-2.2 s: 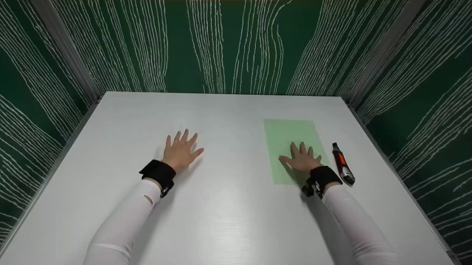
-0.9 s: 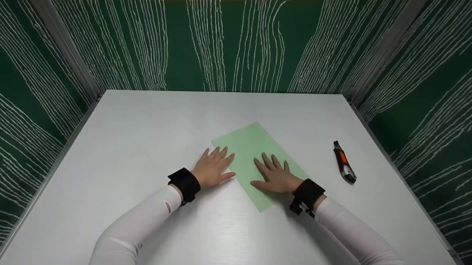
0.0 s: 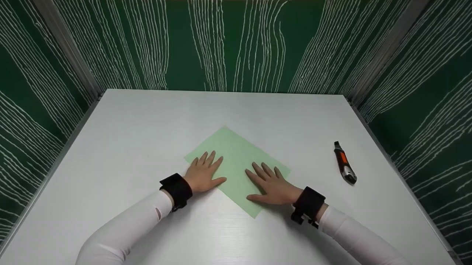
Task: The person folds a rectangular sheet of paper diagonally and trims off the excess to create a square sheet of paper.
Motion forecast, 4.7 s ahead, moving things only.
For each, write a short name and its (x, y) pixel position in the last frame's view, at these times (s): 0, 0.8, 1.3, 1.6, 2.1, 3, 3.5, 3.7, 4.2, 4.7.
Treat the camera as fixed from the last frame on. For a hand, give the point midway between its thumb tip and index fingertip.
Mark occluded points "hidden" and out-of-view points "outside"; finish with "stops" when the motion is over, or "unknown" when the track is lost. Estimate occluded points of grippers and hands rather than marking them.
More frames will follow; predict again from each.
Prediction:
light green sheet of paper: (238, 168) (232, 170) (232, 171) (232, 171) (232, 171) (234, 170) (234, 169) (234, 169) (230, 162) (228, 162)
left hand: (233, 167) (240, 178) (245, 184) (245, 184) unknown

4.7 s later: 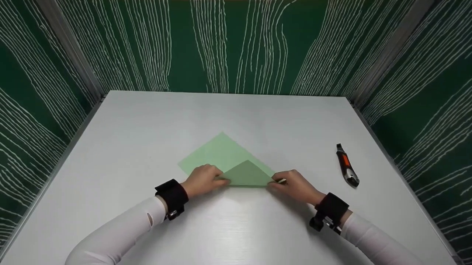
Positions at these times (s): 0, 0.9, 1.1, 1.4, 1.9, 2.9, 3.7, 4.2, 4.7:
left hand: (231, 182) (227, 166) (231, 168) (234, 164) (239, 165) stops
right hand: (280, 186) (284, 176) (283, 176) (283, 175) (283, 175) (284, 173) (283, 173) (282, 173) (263, 176)

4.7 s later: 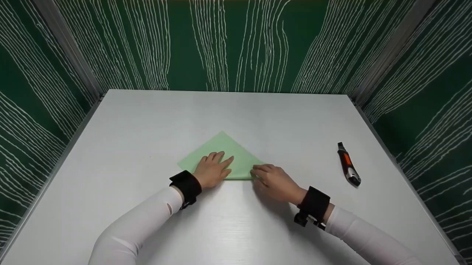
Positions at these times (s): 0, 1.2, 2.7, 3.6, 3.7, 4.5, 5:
right hand: (263, 175) (247, 186) (285, 187) (294, 188) (293, 188) (278, 186) (255, 186)

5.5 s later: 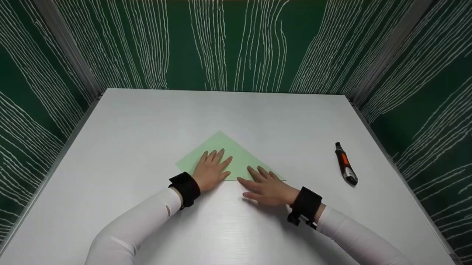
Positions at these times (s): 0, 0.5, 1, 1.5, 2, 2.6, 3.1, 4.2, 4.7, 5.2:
left hand: (240, 164) (245, 184) (245, 188) (234, 188) (221, 189) (208, 189) (208, 189) (210, 161) (217, 154) unknown

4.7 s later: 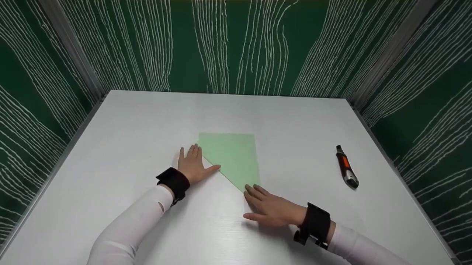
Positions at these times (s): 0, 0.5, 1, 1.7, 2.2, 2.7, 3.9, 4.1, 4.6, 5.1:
right hand: (254, 202) (255, 210) (264, 219) (261, 186) (254, 164) (254, 163) unknown

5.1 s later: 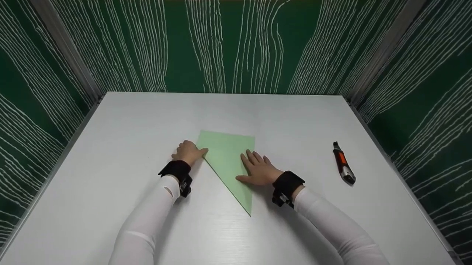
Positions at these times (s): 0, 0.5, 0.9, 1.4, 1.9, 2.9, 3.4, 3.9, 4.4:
light green sheet of paper: (231, 160) (230, 160) (231, 159) (231, 157) (231, 152) (237, 153) (240, 156) (242, 158) (242, 163)

